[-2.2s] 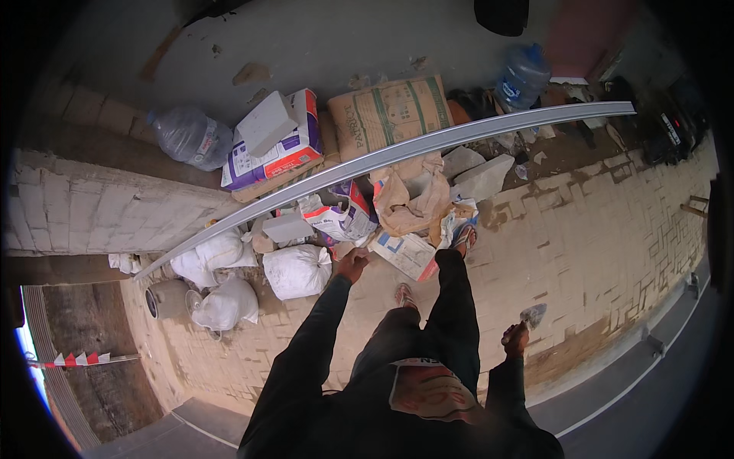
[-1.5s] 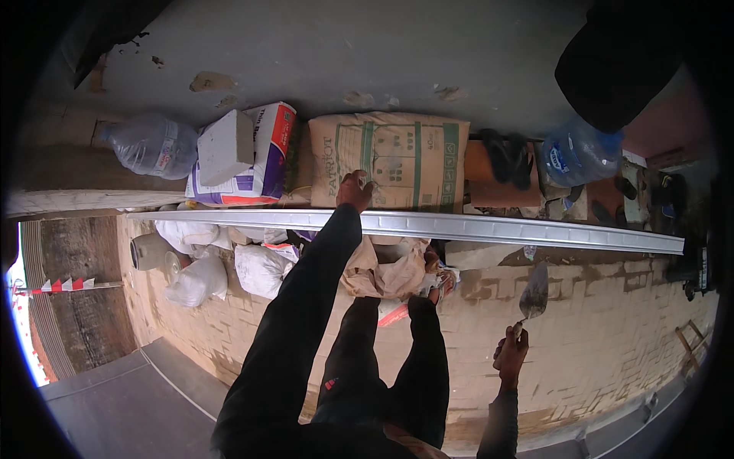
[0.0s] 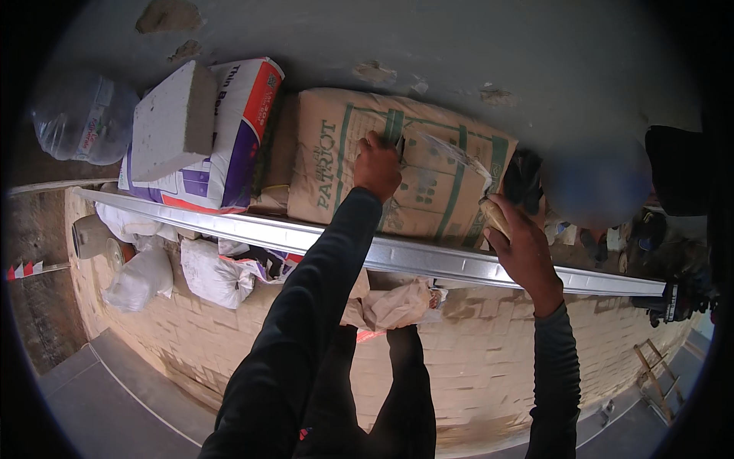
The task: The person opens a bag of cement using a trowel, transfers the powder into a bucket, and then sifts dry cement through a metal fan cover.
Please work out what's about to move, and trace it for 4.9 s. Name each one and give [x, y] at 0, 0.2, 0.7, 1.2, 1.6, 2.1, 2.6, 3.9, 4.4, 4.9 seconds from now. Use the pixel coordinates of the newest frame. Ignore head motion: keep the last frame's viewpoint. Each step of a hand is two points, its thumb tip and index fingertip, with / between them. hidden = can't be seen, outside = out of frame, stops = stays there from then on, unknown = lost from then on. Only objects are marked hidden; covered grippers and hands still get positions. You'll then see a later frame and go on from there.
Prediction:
metal trowel with wooden handle: [476, 178] [469, 149] [465, 116] [436, 122] [430, 128] [437, 124] [429, 136] [495, 147] [532, 167] [530, 223]
left hand: [389, 165]/[384, 156] [390, 169]/[386, 159] [400, 169]/[393, 160] [397, 170]/[394, 164] [395, 172]/[393, 165] [397, 172]/[393, 164] [398, 170]/[391, 163] [374, 173]/[370, 161] [386, 144]/[385, 127] [444, 147]/[442, 138]
right hand: [493, 230]/[496, 194] [499, 201]/[493, 166] [508, 157]/[496, 126] [478, 155]/[463, 129] [472, 171]/[455, 141] [476, 169]/[464, 135] [454, 183]/[443, 154] [519, 174]/[517, 152] [552, 207]/[555, 185] [531, 272]/[521, 265]

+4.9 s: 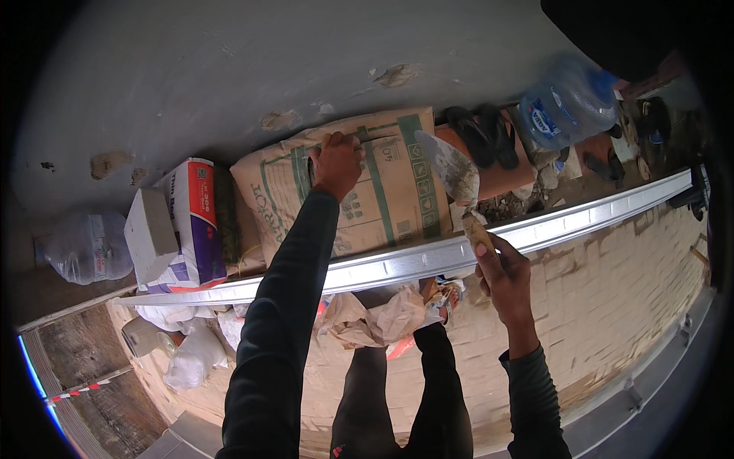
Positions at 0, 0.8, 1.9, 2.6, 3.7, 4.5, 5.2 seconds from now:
metal trowel with wooden handle: [461, 190] [432, 187] [452, 196] [445, 188] [430, 172] [428, 162] [431, 170]
left hand: [359, 155]/[355, 148] [354, 155]/[362, 148] [351, 160]/[351, 157] [371, 181]/[371, 178] [346, 162]/[349, 158] [350, 170]/[355, 165] [351, 185]/[353, 182]
right hand: [480, 245]/[477, 239] [440, 231]/[447, 211] [449, 242]/[458, 236] [472, 240]/[482, 222] [473, 193]/[470, 172] [465, 185]/[464, 174] [450, 195]/[452, 192]

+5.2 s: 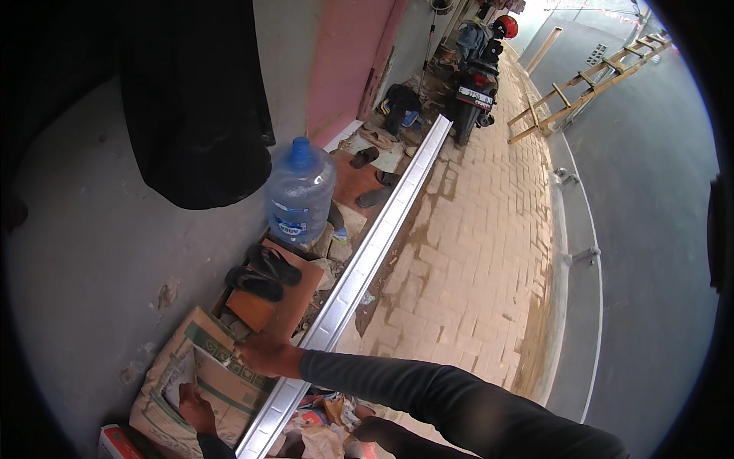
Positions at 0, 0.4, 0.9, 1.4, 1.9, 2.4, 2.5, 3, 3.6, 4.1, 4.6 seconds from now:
metal trowel with wooden handle: [220, 356] [219, 356] [222, 356] [233, 361] [275, 359] [236, 361] [230, 356] [239, 374] [237, 396] [228, 397] [226, 408]
brown paper Patriot cement bag: [200, 384] [201, 390] [203, 395] [202, 397] [201, 400] [202, 396] [201, 396] [199, 400] [195, 403] [191, 405] [187, 428]
left hand: [195, 395]/[195, 392] [204, 393]/[201, 387] [228, 406]/[222, 397] [260, 426]/[254, 420] [278, 457]/[271, 451] [305, 454]/[299, 446] [304, 455]/[298, 446] [316, 450]/[300, 442] [318, 458]/[302, 452] outside/[300, 456] outside
right hand: [244, 362]/[246, 357] [246, 352]/[244, 338] [251, 354]/[245, 335] [270, 370]/[265, 350] [312, 386]/[310, 363] [258, 381]/[263, 370] [253, 375]/[260, 367] [247, 386]/[262, 389] [236, 396]/[252, 405] [232, 400]/[250, 406] [232, 411]/[252, 417]

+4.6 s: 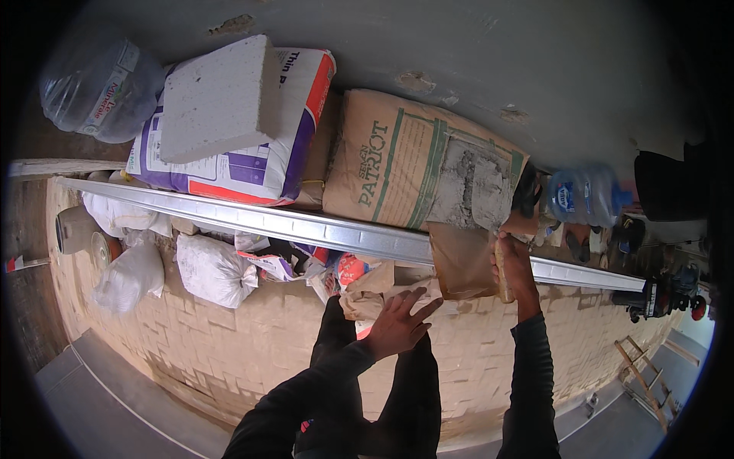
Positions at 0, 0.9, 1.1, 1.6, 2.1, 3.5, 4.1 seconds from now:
metal trowel with wooden handle: [495, 221] [478, 233] [399, 260] [170, 319] [110, 324] [128, 279] [120, 284]
left hand: [426, 325]/[439, 300] [317, 444]/[309, 437] [332, 440]/[326, 434] [297, 443]/[297, 440] [249, 435]/[252, 433] [128, 310]/[131, 309] [132, 292]/[133, 289]
right hand: [503, 231]/[496, 248] [488, 242]/[489, 258] [414, 272]/[422, 285] [173, 327]/[186, 335] [109, 325]/[117, 326] [127, 281]/[130, 278] [119, 292]/[123, 290]

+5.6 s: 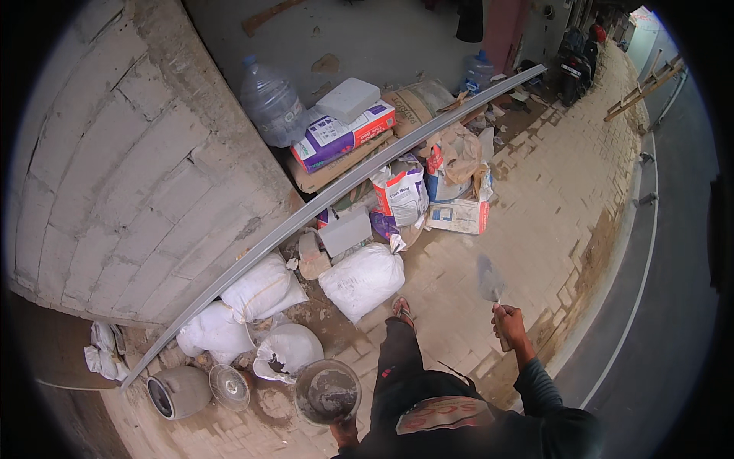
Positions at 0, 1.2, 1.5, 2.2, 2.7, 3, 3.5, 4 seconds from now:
metal trowel with wooden handle: [493, 294] [507, 101] [462, 84] [452, 101] [442, 102] [441, 101] [443, 94] [445, 87]
round gray mortar bucket: [328, 392] [446, 154] [450, 141] [441, 137] [441, 129] [442, 127] [440, 113] [438, 110]
left hand: [341, 416]/[337, 411] [452, 179]/[442, 179] [457, 167]/[448, 168] [456, 156]/[447, 159] [457, 146]/[447, 150] [458, 144]/[448, 148] [451, 133]/[445, 136] [450, 133]/[443, 135]
right hand: [495, 304]/[492, 315] [514, 105]/[515, 115] [464, 86]/[468, 94] [453, 104]/[454, 107] [443, 103]/[448, 108] [442, 101]/[447, 106] [447, 94]/[451, 100] [453, 86]/[459, 91]

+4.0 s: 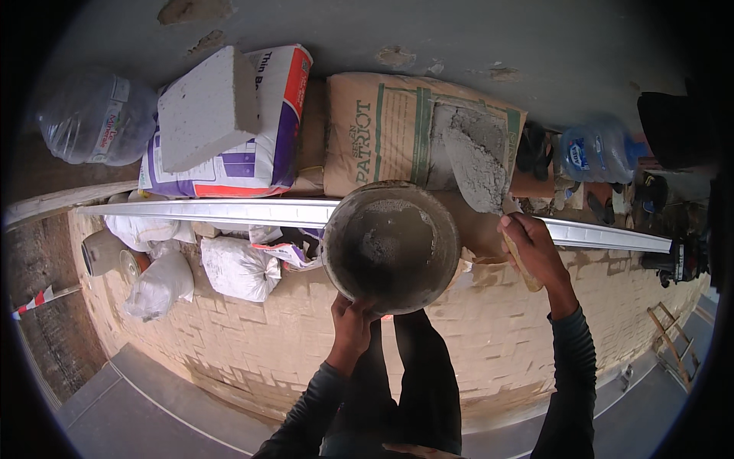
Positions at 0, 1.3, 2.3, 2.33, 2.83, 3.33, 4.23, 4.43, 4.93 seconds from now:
metal trowel with wooden handle: [490, 195] [521, 167] [476, 172] [477, 172] [497, 174] [489, 222] [409, 253] [408, 237] [432, 271]
right hand: [502, 219]/[501, 236] [514, 197]/[522, 199] [477, 174]/[477, 190] [476, 172]/[475, 188] [503, 183]/[500, 200] [510, 246]/[504, 265] [433, 278]/[445, 276] [432, 266]/[442, 259] [476, 299]/[472, 285]

